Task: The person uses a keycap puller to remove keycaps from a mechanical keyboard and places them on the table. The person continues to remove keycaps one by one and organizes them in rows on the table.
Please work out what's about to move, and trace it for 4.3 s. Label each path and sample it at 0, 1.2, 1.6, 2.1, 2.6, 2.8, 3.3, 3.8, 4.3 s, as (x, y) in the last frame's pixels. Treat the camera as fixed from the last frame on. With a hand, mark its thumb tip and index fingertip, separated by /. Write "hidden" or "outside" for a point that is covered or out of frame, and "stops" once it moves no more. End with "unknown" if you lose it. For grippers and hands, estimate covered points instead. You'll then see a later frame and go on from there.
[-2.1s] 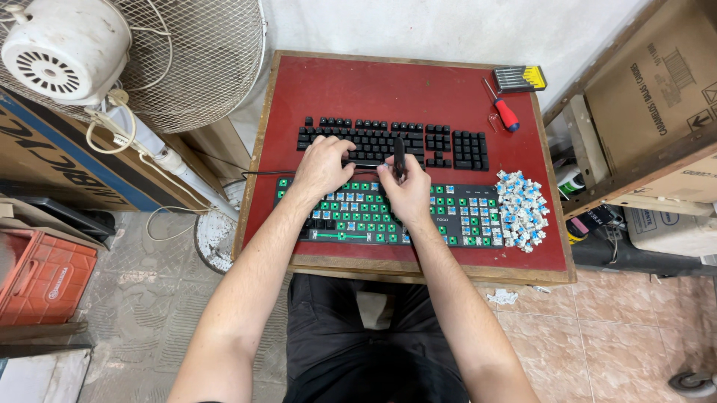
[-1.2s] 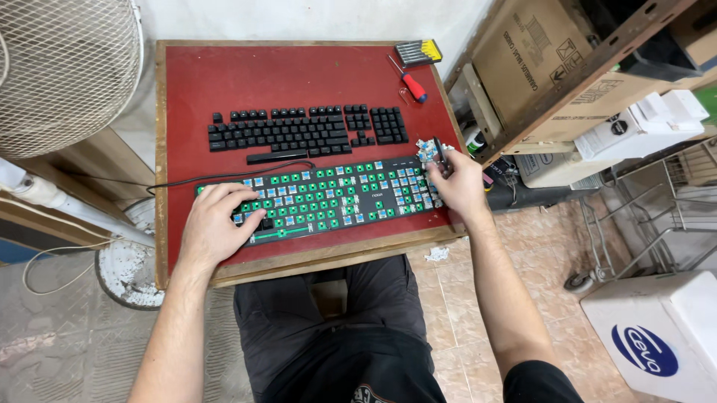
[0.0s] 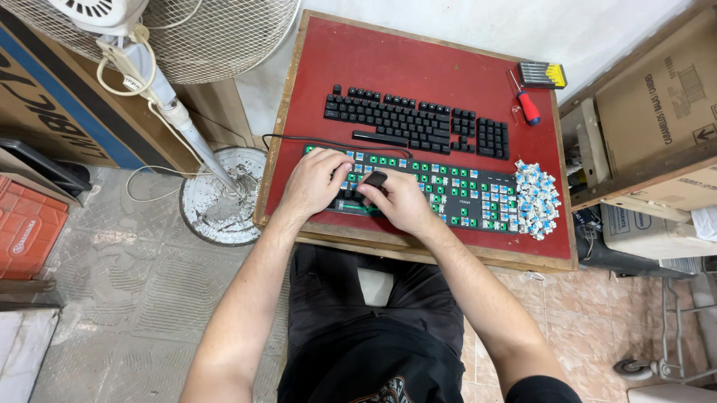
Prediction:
black keycap puller: (373, 182) (387, 145) (363, 157) (364, 163) (376, 153) (412, 141) (420, 139) stops
black keycap: hidden hidden hidden hidden (349, 166) (364, 132) (366, 122) stops
left hand: (349, 165)/(353, 163) (349, 172)/(350, 160) (345, 172)/(349, 165) (345, 172)/(348, 160) (361, 162)/(369, 149) (364, 142)/(368, 126) (367, 128)/(370, 116) stops
right hand: (359, 185)/(358, 187) (373, 147)/(370, 160) (349, 166)/(356, 167) (348, 174)/(349, 160) (364, 163)/(370, 152) (401, 146)/(406, 141) (410, 145)/(415, 149) stops

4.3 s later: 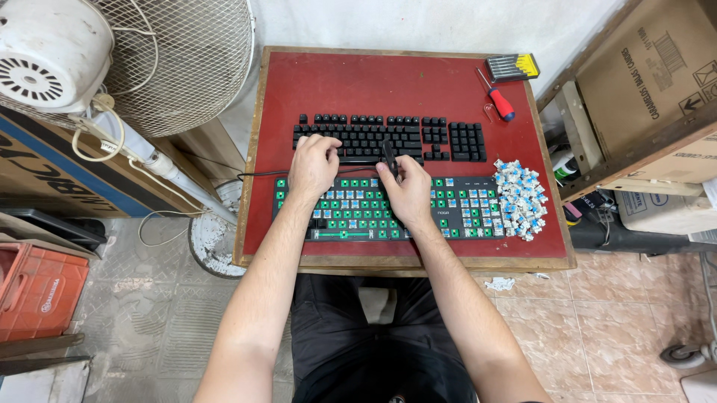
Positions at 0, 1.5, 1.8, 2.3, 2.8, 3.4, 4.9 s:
black keycap puller: (390, 157) (534, 175) (549, 160) (366, 188) (332, 207) (381, 150) (336, 168)
left hand: (333, 153)/(339, 146) (334, 153)/(340, 149) (333, 150)/(340, 146) (315, 165)/(322, 156) (315, 171)/(322, 164) (334, 186)/(334, 165) (328, 178)/(328, 160)
right hand: (380, 165)/(387, 169) (525, 182)/(528, 177) (537, 167)/(526, 166) (348, 197)/(346, 203) (323, 216)/(327, 216) (371, 148)/(360, 156) (331, 177)/(332, 167)

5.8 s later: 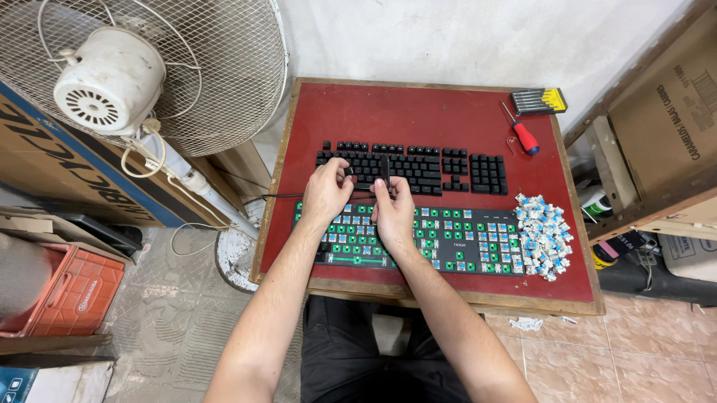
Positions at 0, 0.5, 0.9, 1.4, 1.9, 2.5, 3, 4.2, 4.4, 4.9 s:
black keycap puller: (385, 172) (387, 172) (385, 173) (385, 172) (385, 173) (385, 172) (409, 171) (438, 173) (473, 198) (550, 206)
blue and white key switch: hidden hidden hidden hidden hidden hidden (403, 182) (426, 184) (476, 206) (539, 210)
left hand: (348, 180)/(347, 169) (345, 176)/(352, 167) (344, 181)/(355, 178) (340, 180)/(347, 177) (344, 176)/(347, 169) (348, 180)/(355, 173) (344, 183)/(349, 173) (356, 189)/(351, 171) (357, 182)/(355, 173) (356, 192)/(356, 187)
right hand: (381, 181)/(380, 184) (382, 182)/(380, 185) (381, 182)/(379, 185) (381, 182)/(379, 186) (382, 182)/(380, 186) (381, 182)/(379, 186) (401, 181)/(397, 181) (421, 182)/(429, 179) (465, 203)/(469, 201) (538, 212)/(553, 206)

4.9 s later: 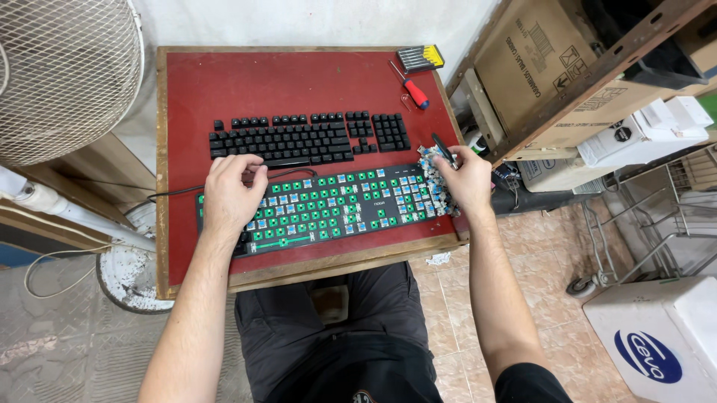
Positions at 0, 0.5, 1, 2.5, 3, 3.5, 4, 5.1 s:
black keycap puller: (445, 152) (304, 165) (245, 217) (290, 162) (300, 159) (302, 158) (301, 159) (265, 182)
black keycap: hidden hidden hidden (251, 197) (235, 181) (240, 155) (237, 155) hidden
left hand: (263, 169)/(261, 164) (236, 187)/(234, 182) (222, 188)/(227, 191) (253, 205)/(250, 189) (240, 189)/(237, 175) (244, 162)/(243, 150) (232, 162)/(241, 150) (199, 171)/(215, 168)
right hand: (437, 159)/(447, 152) (294, 187)/(286, 183) (229, 230)/(232, 225) (267, 171)/(260, 176) (278, 165)/(273, 173) (281, 164)/(276, 174) (280, 165)/(275, 175) (244, 193)/(240, 195)

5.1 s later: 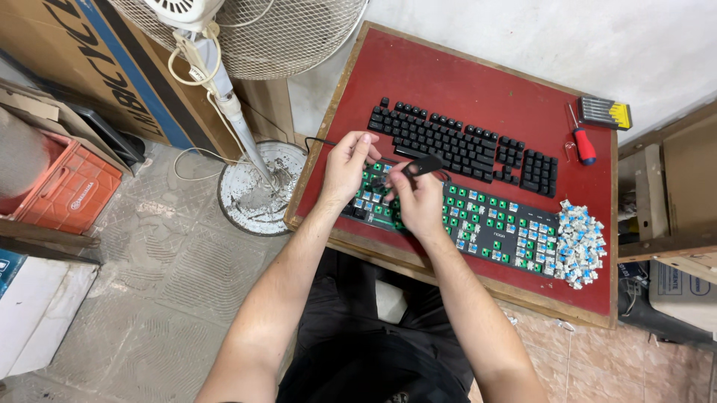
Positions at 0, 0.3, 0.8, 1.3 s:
black keycap puller: (416, 169) (443, 151) (429, 164) (429, 165)
black keycap: (379, 188) (394, 164) (389, 160) (387, 158)
left hand: (366, 136)/(377, 140) (395, 177)/(401, 152) (389, 168)/(388, 155) (388, 157)/(392, 151)
right hand: (394, 171)/(389, 171) (420, 152)/(415, 151) (409, 162)/(405, 158) (410, 161)/(406, 157)

